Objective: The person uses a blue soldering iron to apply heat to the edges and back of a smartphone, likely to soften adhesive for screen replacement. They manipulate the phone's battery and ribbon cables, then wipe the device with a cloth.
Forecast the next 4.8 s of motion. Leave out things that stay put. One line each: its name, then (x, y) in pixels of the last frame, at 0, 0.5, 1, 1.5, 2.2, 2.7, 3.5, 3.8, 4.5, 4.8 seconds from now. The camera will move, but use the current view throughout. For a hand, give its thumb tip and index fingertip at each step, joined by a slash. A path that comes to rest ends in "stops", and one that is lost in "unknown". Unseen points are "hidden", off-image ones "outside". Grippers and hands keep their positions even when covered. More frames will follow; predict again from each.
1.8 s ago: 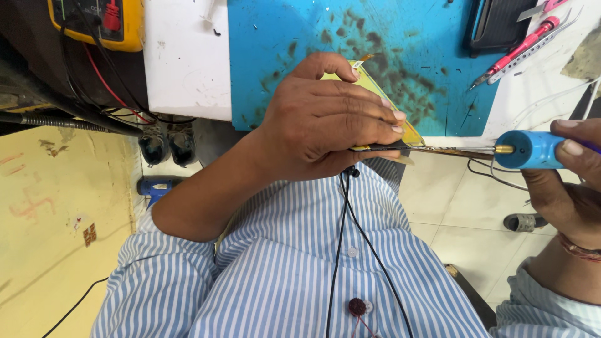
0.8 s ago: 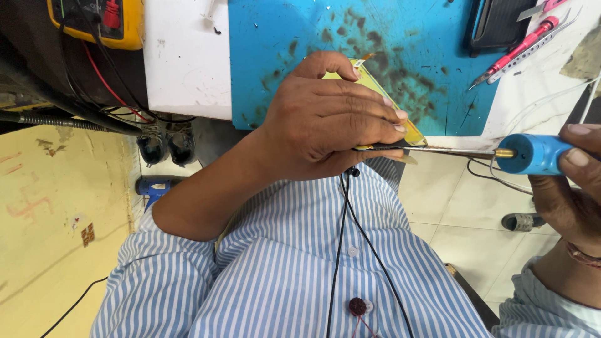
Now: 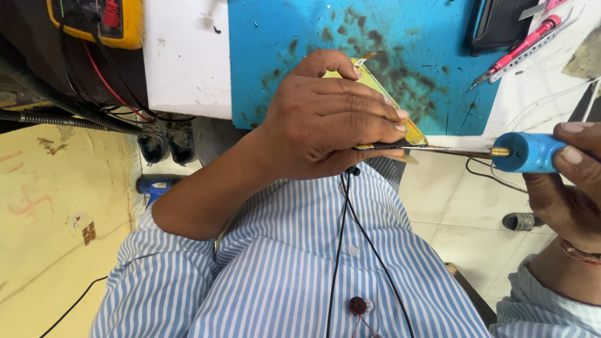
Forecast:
blue soldering iron tool: (543, 153) (536, 153) (526, 151) (517, 148) (544, 134) (523, 121) (585, 86) (507, 150) (496, 169) (495, 163)
phone screen with yellow back: (370, 107) (369, 106) (368, 107) (369, 107) (369, 108) (364, 110) (356, 115) (349, 113) (332, 94) (332, 95)
left hand: (393, 151)/(391, 135) (395, 152)/(391, 135) (388, 148)/(392, 137) (389, 146)/(394, 137) (393, 151)/(393, 137) (389, 160)/(396, 141) (376, 159)/(392, 143) (358, 152)/(380, 149) (347, 155)/(369, 154) (349, 153)/(367, 154)
right hand: (527, 164)/(566, 149) (518, 164)/(554, 148) (509, 160)/(544, 147) (496, 157)/(532, 145) (501, 143)/(570, 128) (478, 127)/(542, 109) (551, 84)/(569, 86) (471, 144)/(526, 132) (461, 170)/(510, 154) (466, 163)/(514, 146)

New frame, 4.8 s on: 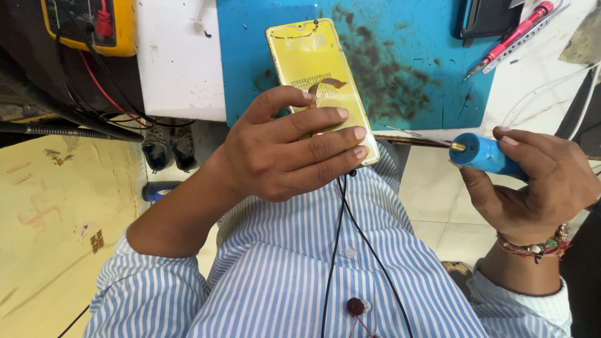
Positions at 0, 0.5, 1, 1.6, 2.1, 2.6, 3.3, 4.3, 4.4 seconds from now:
blue soldering iron tool: (490, 157) (482, 160) (480, 162) (481, 164) (478, 167) (475, 167) (487, 140) (427, 135) (427, 135)
phone screen with yellow back: (322, 96) (319, 91) (314, 89) (315, 88) (314, 85) (314, 83) (326, 95) (290, 91) (292, 95)
left hand: (342, 153)/(359, 153) (340, 148)/(357, 146) (337, 146)/(350, 145) (339, 146)/(352, 144) (340, 145)/(352, 141) (344, 141)/(351, 141) (348, 147)/(363, 143) (289, 135)/(295, 122) (292, 136)/(298, 124)
right hand: (462, 158)/(508, 140) (450, 168)/(490, 144) (449, 172)/(489, 150) (450, 174)/(489, 152) (447, 176)/(484, 155) (447, 175)/(485, 156) (452, 145)/(497, 126) (399, 136)/(435, 117) (399, 135)/(436, 116)

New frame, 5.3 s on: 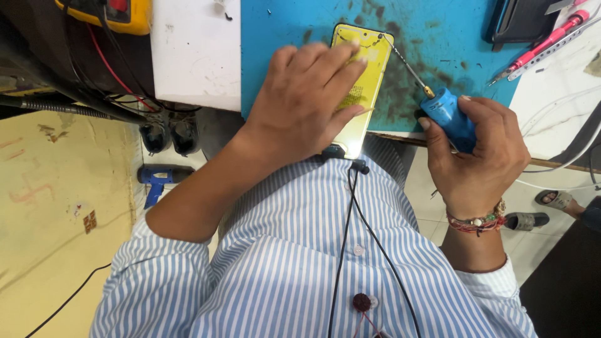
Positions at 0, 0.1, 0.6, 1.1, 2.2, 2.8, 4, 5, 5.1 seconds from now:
blue soldering iron tool: (451, 120) (450, 121) (452, 120) (445, 126) (441, 126) (435, 126) (418, 118) stops
left hand: (361, 119)/(359, 66) (364, 110)/(365, 53) (370, 107)/(375, 43) (371, 107)/(375, 44) (373, 93)/(376, 30) (369, 95)/(374, 35) (368, 94)/(375, 33) (369, 95)/(374, 37) (369, 95)/(373, 38)
right hand: (426, 121)/(461, 106) (424, 120)/(458, 107) (426, 121)/(462, 113) (424, 123)/(456, 113) (418, 123)/(451, 115) (412, 124)/(446, 113) (397, 118)/(428, 102) stops

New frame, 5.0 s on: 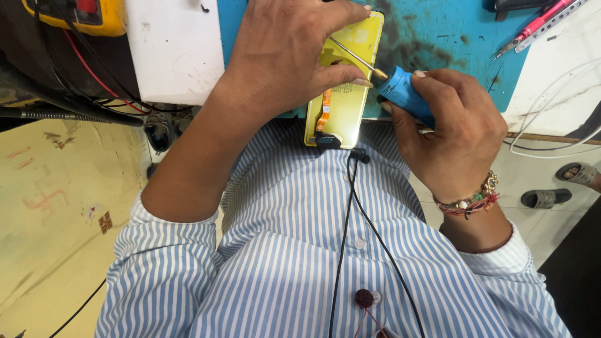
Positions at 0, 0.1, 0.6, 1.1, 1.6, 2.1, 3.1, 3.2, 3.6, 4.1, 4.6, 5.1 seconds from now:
blue soldering iron tool: (411, 99) (412, 99) (412, 105) (412, 104) (412, 106) (414, 110) (423, 115) (446, 106) outside (582, 60) stops
phone screen with yellow back: (345, 78) (345, 79) (344, 77) (342, 77) (341, 77) (340, 78) (339, 79) (338, 81) (339, 87) (337, 88) (386, 76) (395, 78)
left hand: (357, 78)/(355, 14) (357, 79)/(355, 15) (350, 97)/(356, 13) (335, 106)/(356, 8) (335, 105)/(357, 6) (335, 108)/(357, 8) (330, 120)/(357, 8) (331, 119)/(353, 4) (343, 106)/(344, 11) (356, 85)/(329, 11) (304, 65)/(299, 8) (327, 127)/(343, 95)
right hand: (390, 102)/(420, 81) (390, 103)/(418, 80) (389, 108)/(417, 85) (389, 108)/(416, 84) (390, 110)/(414, 85) (391, 113)/(411, 91) (401, 122)/(426, 96) (419, 109)/(455, 87) (577, 11)/outside (339, 154)/(346, 149) (391, 130)/(382, 146) (374, 156)/(362, 122)

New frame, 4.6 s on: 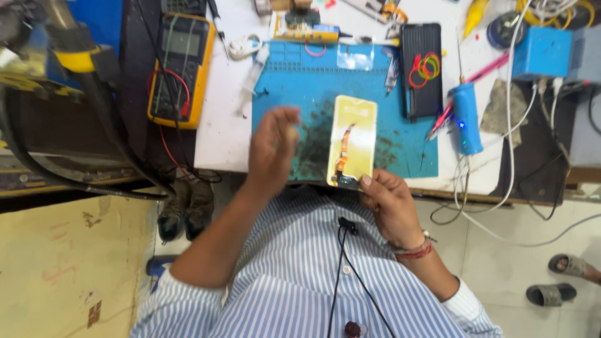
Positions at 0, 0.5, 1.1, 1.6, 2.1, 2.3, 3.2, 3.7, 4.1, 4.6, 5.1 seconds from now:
phone screen with yellow back: (352, 143) (361, 148) (347, 123) (369, 152) (375, 173) (374, 171) (371, 185) (364, 166) (361, 167) stops
left hand: (306, 136)/(304, 113) (323, 179)/(332, 160) (324, 152)/(334, 156) (343, 176)/(349, 183) (343, 174)/(344, 177) (343, 174)/(341, 175) (350, 165)/(339, 185) (344, 166)/(327, 183) (346, 170)/(333, 182) (344, 170)/(331, 182) (339, 167)/(325, 183)
right hand: (361, 173)/(358, 184) (351, 184)/(343, 168) (392, 150)/(373, 123) (363, 131)/(358, 127) (371, 165)/(373, 158) (372, 164)/(372, 157) (359, 200)/(355, 204) (395, 161)/(385, 154) (388, 161)/(386, 164) (385, 168)/(398, 147) (380, 169)/(389, 148)

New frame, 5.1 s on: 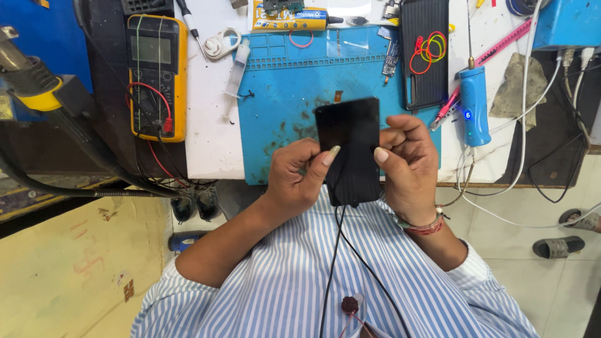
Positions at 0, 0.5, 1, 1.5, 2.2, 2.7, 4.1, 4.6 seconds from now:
phone screen with yellow back: (350, 151) (335, 147) (331, 151) (345, 147) (337, 161) (334, 162) (330, 128) (343, 147)
left hand: (331, 154)/(317, 171) (347, 145)/(351, 125) (354, 149)/(352, 141) (319, 126)/(314, 103) (348, 148)/(346, 141) (346, 156)/(338, 150) (316, 100)/(315, 101) (343, 141)/(341, 121)
right hand: (376, 154)/(386, 130) (360, 164)/(358, 155) (352, 168)/(353, 164) (367, 165)/(368, 159) (359, 173)/(361, 169) (357, 175)/(360, 168) (364, 164)/(366, 145) (371, 158)/(371, 149)

